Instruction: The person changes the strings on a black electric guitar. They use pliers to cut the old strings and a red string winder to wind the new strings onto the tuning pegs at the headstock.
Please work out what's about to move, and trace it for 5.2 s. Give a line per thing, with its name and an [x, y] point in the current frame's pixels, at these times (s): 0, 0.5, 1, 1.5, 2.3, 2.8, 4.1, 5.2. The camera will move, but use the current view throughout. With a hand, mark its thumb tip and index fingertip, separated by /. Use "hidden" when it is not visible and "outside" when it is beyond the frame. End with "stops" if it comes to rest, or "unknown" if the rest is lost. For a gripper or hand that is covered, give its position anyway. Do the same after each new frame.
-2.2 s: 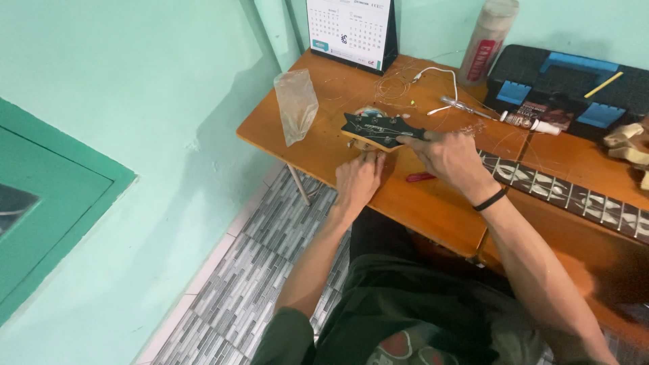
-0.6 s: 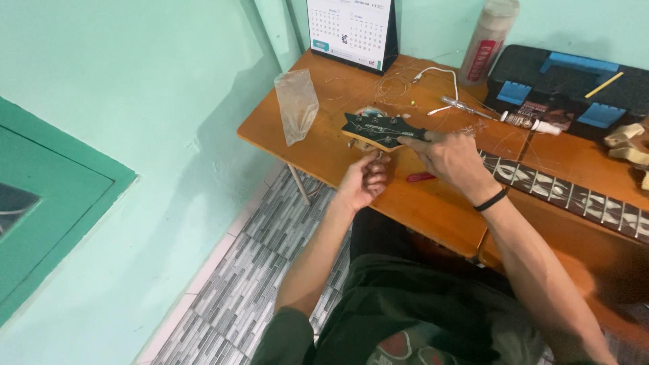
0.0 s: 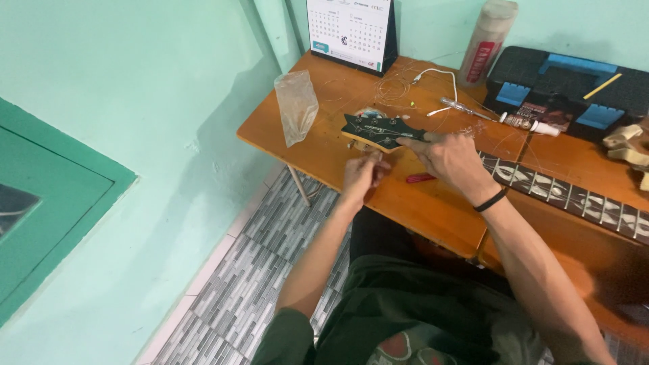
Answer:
left hand: [379, 152]/[390, 165] [385, 162]/[376, 163] [393, 162]/[381, 160] [374, 155]/[389, 165] [376, 153]/[386, 162] [385, 159]/[379, 161] [377, 169]/[373, 162] [381, 165]/[374, 163]

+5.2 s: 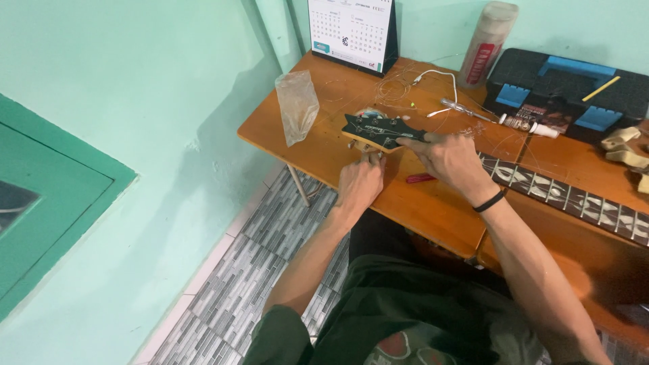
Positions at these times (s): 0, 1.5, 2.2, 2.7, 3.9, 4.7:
left hand: [381, 166]/[374, 163] [383, 164]/[375, 163] [383, 165]/[375, 164] [376, 155]/[392, 168] [387, 160]/[379, 162] [385, 156]/[376, 163]

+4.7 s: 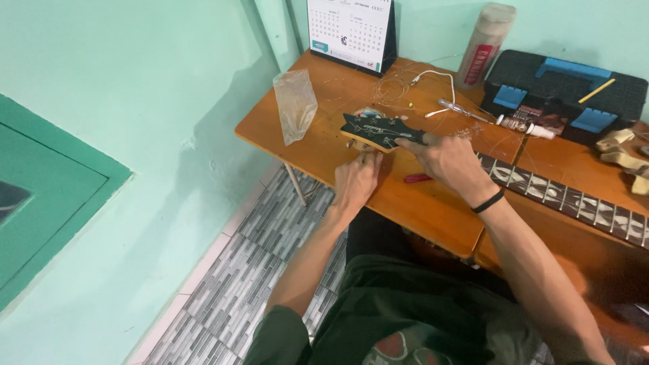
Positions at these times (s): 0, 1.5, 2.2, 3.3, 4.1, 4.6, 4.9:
left hand: [383, 156]/[374, 163] [383, 160]/[374, 157] [375, 154]/[390, 167] [382, 157]/[376, 167] [378, 153]/[390, 167] [383, 160]/[375, 163] [376, 153]/[388, 168]
right hand: [418, 147]/[405, 145] [458, 173]/[469, 162] [462, 164]/[467, 160] stops

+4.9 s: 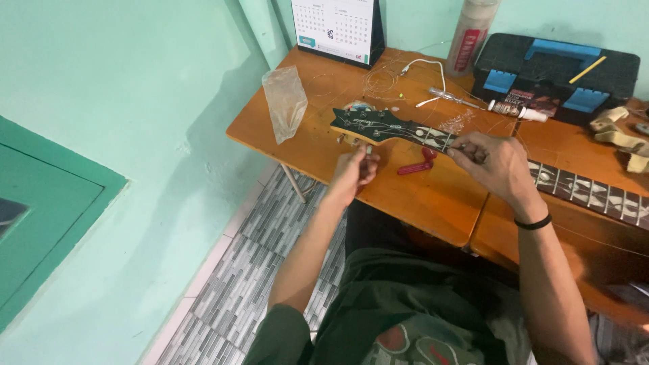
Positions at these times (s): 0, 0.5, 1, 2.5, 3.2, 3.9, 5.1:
thin metal guitar string: [451, 147] [450, 148] [450, 149] [464, 155] [484, 171] [597, 272] [575, 243]
left hand: [365, 146]/[377, 160] [372, 154]/[362, 155] [365, 148]/[381, 162] [399, 176]/[398, 187] [398, 173]/[400, 168] [463, 176]/[466, 173] [504, 201]/[510, 199]
right hand: [451, 153]/[455, 149] [451, 153]/[455, 150] [450, 152]/[455, 150] [467, 151]/[463, 151] [481, 168]/[483, 166] outside outside

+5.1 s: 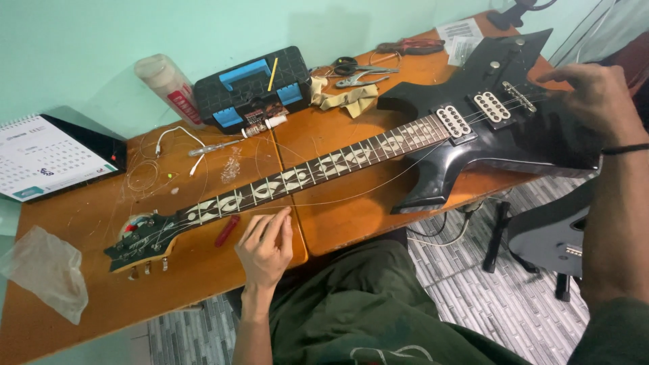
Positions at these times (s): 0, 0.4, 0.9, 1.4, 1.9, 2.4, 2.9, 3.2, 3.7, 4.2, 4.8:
thin metal guitar string: [357, 196] [357, 195] [358, 196] [306, 208] [248, 223] [215, 201] [192, 205] [218, 177] [287, 198] [297, 210] [300, 180]
left hand: [285, 216]/[288, 211] [282, 219]/[285, 213] [285, 221]/[290, 215] [287, 225]/[289, 221] [258, 243]/[261, 244] [212, 254]/[214, 251] [137, 258]/[134, 247] [152, 239]/[155, 236] [143, 214]/[152, 217] [160, 234]/[158, 236] [126, 267]/[123, 252]
right hand: [557, 91]/[543, 80] [589, 111]/[556, 93] [546, 104]/[536, 96] [418, 128]/[411, 125] [223, 203]/[226, 199] [192, 212]/[195, 208] [187, 214]/[170, 211] [187, 123]/[178, 126] [290, 192]/[291, 196] [302, 201]/[299, 208] [307, 175]/[310, 178]

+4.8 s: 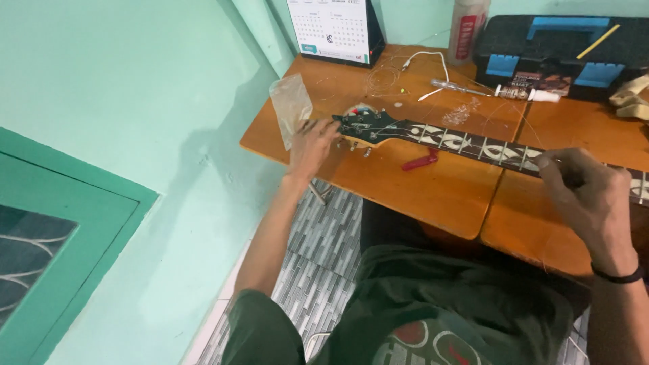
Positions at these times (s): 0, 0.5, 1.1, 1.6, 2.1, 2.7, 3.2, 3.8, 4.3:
thin metal guitar string: [533, 162] [536, 159] [536, 157] [537, 161] [539, 162] [538, 162] [541, 161] [459, 187] [473, 192]
left hand: [332, 134]/[338, 122] [336, 136]/[338, 132] [370, 131]/[365, 129] [361, 130]/[359, 127] [377, 133]/[371, 128] [366, 126]/[375, 107] [380, 59]/[387, 57] [456, 196]/[474, 172] [459, 195]/[468, 189]
right hand: [547, 162]/[547, 167] [545, 162]/[546, 172] [546, 163]/[545, 167] [543, 163]/[544, 170] [546, 164]/[545, 169] [545, 164]/[545, 172] [549, 163]/[537, 174] [455, 197]/[469, 217] [441, 216]/[455, 239]

